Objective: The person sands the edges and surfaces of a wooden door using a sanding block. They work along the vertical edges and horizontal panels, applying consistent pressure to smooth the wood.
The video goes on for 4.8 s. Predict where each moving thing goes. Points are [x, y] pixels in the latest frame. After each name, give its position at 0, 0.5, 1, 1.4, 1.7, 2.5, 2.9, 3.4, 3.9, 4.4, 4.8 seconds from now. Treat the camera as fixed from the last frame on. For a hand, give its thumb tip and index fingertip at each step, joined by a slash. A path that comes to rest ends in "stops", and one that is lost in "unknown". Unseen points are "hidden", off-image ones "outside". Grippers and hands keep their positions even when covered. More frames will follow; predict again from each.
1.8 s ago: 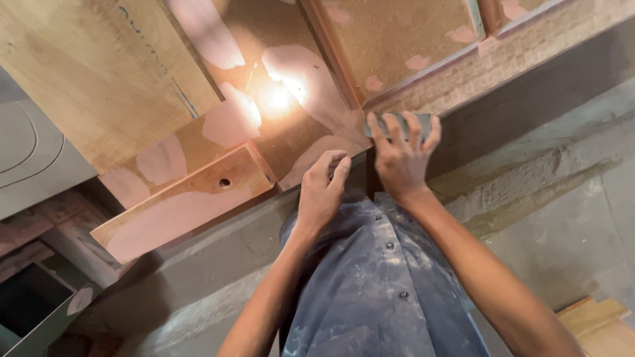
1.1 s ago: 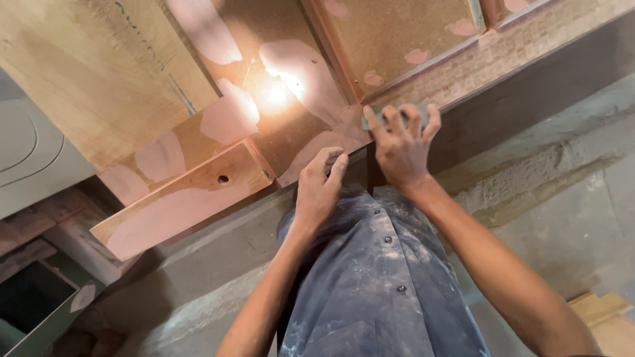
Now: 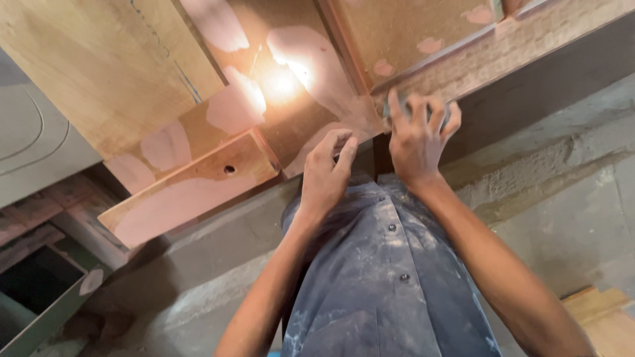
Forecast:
grey sanding block: [419, 112] [405, 111] [426, 99] [448, 83] [434, 94] [468, 74] [457, 84] [469, 84] [478, 74] [475, 77] [496, 64]
left hand: [353, 142]/[350, 136] [363, 138]/[358, 130] [381, 145]/[389, 108] [380, 143]/[389, 104] [383, 144]/[390, 105] [392, 148]/[399, 102] [394, 146]/[399, 100] [395, 151]/[400, 102] [398, 146]/[402, 97] [400, 147]/[402, 99] [407, 144]/[411, 94]
right hand: [400, 115]/[395, 96] [389, 114]/[385, 94] [414, 107]/[401, 87] [418, 98]/[411, 80] [418, 103]/[409, 85] [426, 87]/[425, 73] [440, 84]/[437, 67] [448, 85]/[447, 64] [451, 77]/[452, 59] [455, 76]/[456, 55] [461, 79]/[460, 57]

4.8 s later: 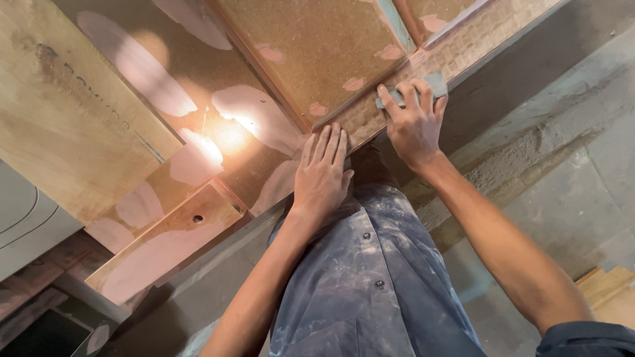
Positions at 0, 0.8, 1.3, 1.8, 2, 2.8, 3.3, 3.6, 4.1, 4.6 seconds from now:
grey sanding block: [412, 93] [426, 82] [440, 74] [462, 61] [453, 62] [488, 38] [495, 26] [494, 26] [503, 29] [535, 3]
left hand: [350, 174]/[343, 131] [353, 170]/[349, 126] [355, 170]/[350, 126] [369, 158]/[367, 114] [382, 152]/[383, 106] [431, 96]/[435, 56] [437, 95]/[439, 52] [436, 98]/[437, 54] [437, 98]/[439, 53] [463, 89]/[463, 47]
right hand: [386, 110]/[380, 92] [396, 95]/[392, 83] [411, 89]/[405, 75] [427, 72]/[422, 56] [428, 69]/[421, 57] [464, 54]/[457, 35] [465, 43]/[459, 34] [466, 40]/[458, 34] [474, 32]/[473, 24] [493, 26]/[488, 13]

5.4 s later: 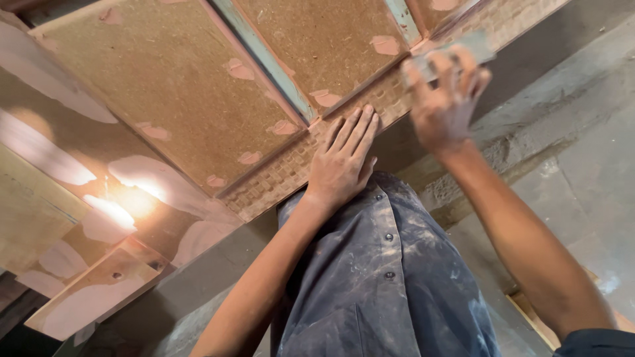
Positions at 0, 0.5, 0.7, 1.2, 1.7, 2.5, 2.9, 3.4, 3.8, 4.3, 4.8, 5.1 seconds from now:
grey sanding block: [449, 60] [474, 50] [497, 37] [519, 17] [491, 32] [534, 10] outside outside [577, 14] [536, 29] [535, 38] [544, 38]
left hand: [373, 159]/[374, 115] [400, 127]/[415, 78] [399, 130]/[413, 80] [408, 128]/[419, 75] [427, 111]/[441, 58] [455, 95]/[471, 42] [457, 99]/[474, 42] [457, 95]/[473, 38] [442, 88]/[467, 42] stops
right hand: [410, 78]/[403, 68] [449, 55]/[440, 43] [451, 53]/[453, 34] [455, 49]/[459, 33] [456, 48]/[455, 37] [500, 7]/outside outside [536, 2]/outside [525, 35]/[520, 14] [497, 49]/[494, 26] [500, 58]/[497, 33] [520, 42]/[507, 29]

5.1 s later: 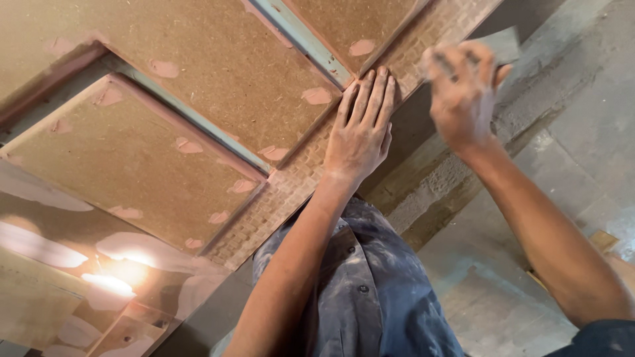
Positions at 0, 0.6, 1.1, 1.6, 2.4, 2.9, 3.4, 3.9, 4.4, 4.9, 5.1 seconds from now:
grey sanding block: [472, 55] [462, 62] [448, 75] [431, 77] [432, 92] [410, 90] [421, 102] [400, 123] [406, 115] [390, 118] [387, 117]
left hand: [386, 123]/[389, 77] [387, 123]/[388, 78] [387, 126]/[385, 83] [377, 135]/[376, 89] [348, 159]/[355, 124] [347, 158]/[354, 121] [349, 160]/[355, 123] [347, 160]/[350, 123] [343, 159]/[343, 121] [327, 181]/[320, 148] [327, 181]/[322, 147]
right hand: [452, 61]/[435, 52] [441, 71]/[425, 62] [431, 80]/[417, 70] [413, 83]/[398, 73] [408, 107]/[393, 94] [395, 110]/[381, 95] [397, 114]/[381, 99] [384, 132]/[367, 116] [388, 136]/[368, 121] [375, 130]/[355, 123] [378, 126]/[360, 117]

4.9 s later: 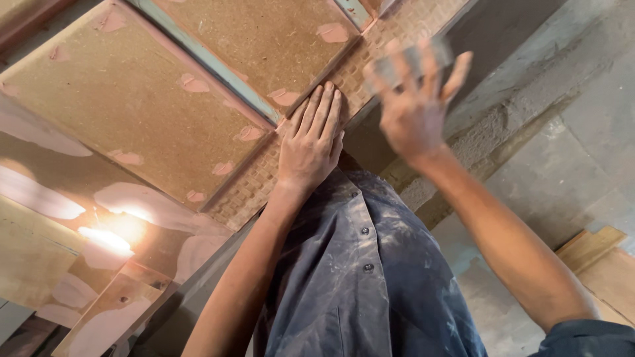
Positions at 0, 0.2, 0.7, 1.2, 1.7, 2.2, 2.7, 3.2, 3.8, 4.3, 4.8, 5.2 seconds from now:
grey sanding block: [409, 65] [406, 66] [414, 73] [389, 73] [395, 86] [374, 100] [384, 94] [370, 95] [366, 105] [356, 108] [359, 123] [345, 123]
left hand: [339, 133]/[334, 93] [339, 132]/[336, 92] [337, 132]/[334, 91] [336, 133]/[333, 93] [335, 131]/[332, 90] [334, 137]/[327, 98] [313, 154]/[309, 118] [315, 157]/[309, 123] [314, 153]/[309, 118] [314, 162]/[306, 130] [292, 177]/[280, 152] [291, 177]/[279, 153]
right hand: [392, 79]/[371, 72] [395, 76]/[376, 65] [391, 85]/[375, 71] [376, 95]/[363, 82] [369, 100]/[356, 82] [369, 100]/[348, 85] [362, 103]/[344, 89] [349, 129]/[338, 110] [348, 126]/[335, 108] [333, 133]/[325, 110] [317, 150]/[316, 115] [315, 158]/[312, 126]

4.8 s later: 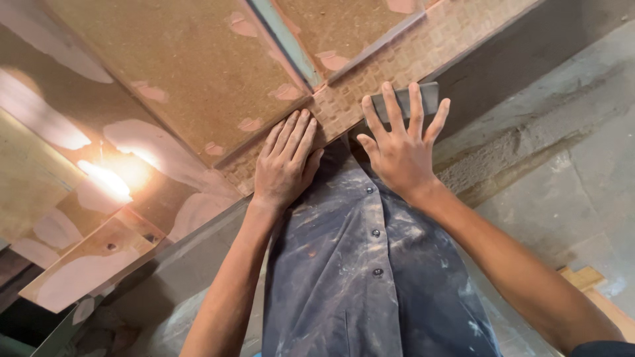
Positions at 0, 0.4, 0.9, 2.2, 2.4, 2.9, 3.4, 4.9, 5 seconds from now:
grey sanding block: [401, 103] [385, 101] [381, 111] [369, 88] [321, 109] [312, 122] [360, 124] [359, 132] [315, 155]
left hand: [319, 147]/[314, 118] [318, 148]/[312, 119] [317, 146]/[312, 119] [284, 175]/[274, 150] [279, 174]/[270, 151] [281, 183]/[270, 150] [280, 202]/[267, 164] [266, 208]/[260, 171] [266, 208]/[260, 171]
right hand: [350, 124]/[357, 87] [346, 133]/[350, 99] [339, 134]/[340, 99] [330, 144]/[329, 109] [297, 157]/[298, 116] [293, 165]/[287, 130] [315, 154]/[315, 123] [350, 160]/[332, 122] [335, 159]/[305, 134]

